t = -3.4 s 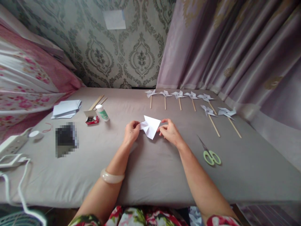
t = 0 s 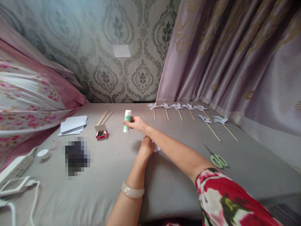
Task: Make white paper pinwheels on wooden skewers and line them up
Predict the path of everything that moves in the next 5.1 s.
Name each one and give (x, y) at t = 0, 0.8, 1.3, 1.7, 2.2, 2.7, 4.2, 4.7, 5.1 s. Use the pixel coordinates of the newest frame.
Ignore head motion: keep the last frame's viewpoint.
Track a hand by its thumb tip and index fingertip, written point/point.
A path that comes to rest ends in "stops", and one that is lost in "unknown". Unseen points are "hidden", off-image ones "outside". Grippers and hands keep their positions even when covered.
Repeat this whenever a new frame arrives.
white folded paper pinwheel: (156, 147) (159, 142) stops
green and white glue stick: (127, 121) (165, 136) (161, 138) (159, 139) (160, 138) (162, 137) (160, 135) stops
right hand: (124, 122)/(126, 123) (165, 138)/(163, 135) (163, 138)/(160, 138) (160, 139)/(158, 140) (160, 138)/(159, 142) (165, 137)/(162, 140) (159, 139)/(154, 134) stops

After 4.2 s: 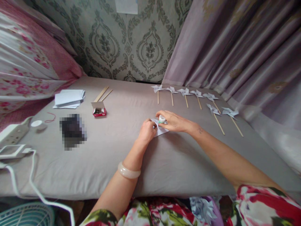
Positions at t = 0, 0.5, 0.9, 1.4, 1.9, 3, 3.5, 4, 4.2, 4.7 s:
green and white glue stick: (162, 120) (161, 121) (160, 120) (161, 120) (162, 120) (168, 118) (162, 116) (180, 109) (183, 115) (186, 113)
left hand: (155, 128)/(158, 128) (155, 127)/(158, 128) (156, 127)/(157, 128) (155, 127)/(157, 128) (155, 128)/(158, 128) (155, 128)/(158, 128) (155, 127)/(158, 128) (156, 128)/(157, 127) (156, 127)/(156, 127) (158, 119)/(156, 120)
right hand: (160, 125)/(156, 119) (160, 125)/(156, 120) (160, 125)/(155, 120) (161, 124)/(156, 120) (161, 123)/(157, 118) (166, 119)/(164, 114) (161, 120)/(156, 116) (180, 106)/(182, 104) (183, 112)/(185, 111) (184, 114)/(182, 115)

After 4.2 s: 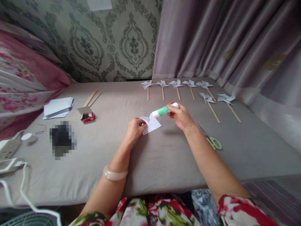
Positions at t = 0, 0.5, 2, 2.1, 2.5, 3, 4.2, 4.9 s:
green and white glue stick: (165, 110) (169, 108) (105, 110) stops
left hand: (145, 125)/(146, 125) (144, 117)/(144, 118) (112, 113)/(109, 114) (113, 114)/(110, 114) (117, 119)/(112, 120) (146, 126)/(147, 124) (144, 127)/(148, 126) (146, 126)/(148, 128)
right hand: (167, 106)/(170, 106) (170, 108)/(169, 110) (157, 126)/(155, 125) (154, 130)/(153, 128) (151, 132)/(150, 130) (151, 133)/(150, 131) (152, 130)/(150, 132) (152, 127)/(151, 127)

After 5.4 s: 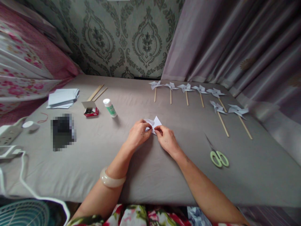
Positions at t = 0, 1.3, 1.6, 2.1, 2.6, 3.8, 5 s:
right hand: (156, 131)/(153, 130) (156, 129)/(155, 128) (156, 129)/(154, 129) (156, 129)/(154, 129) (155, 129)/(154, 128) (155, 129)/(153, 126) (155, 127)/(152, 122)

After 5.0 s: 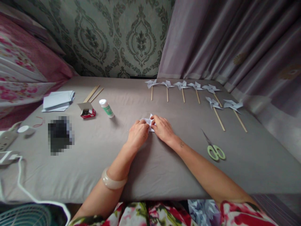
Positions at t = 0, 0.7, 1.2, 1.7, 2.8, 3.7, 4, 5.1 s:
left hand: (149, 128)/(149, 131) (149, 129)/(150, 131) (148, 129)/(150, 130) (148, 129)/(150, 130) (142, 129)/(145, 125) (140, 123)/(144, 120) (141, 123)/(145, 120) (146, 133)/(147, 133)
right hand: (152, 125)/(150, 120) (152, 124)/(149, 120) (151, 126)/(150, 126) (154, 127)/(150, 129) (161, 122)/(155, 120) (151, 137)/(149, 135) stops

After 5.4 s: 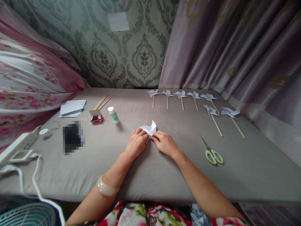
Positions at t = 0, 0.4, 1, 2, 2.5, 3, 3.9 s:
right hand: (153, 138)/(152, 140) (153, 136)/(152, 137) (154, 136)/(152, 135) (153, 135)/(152, 136) stops

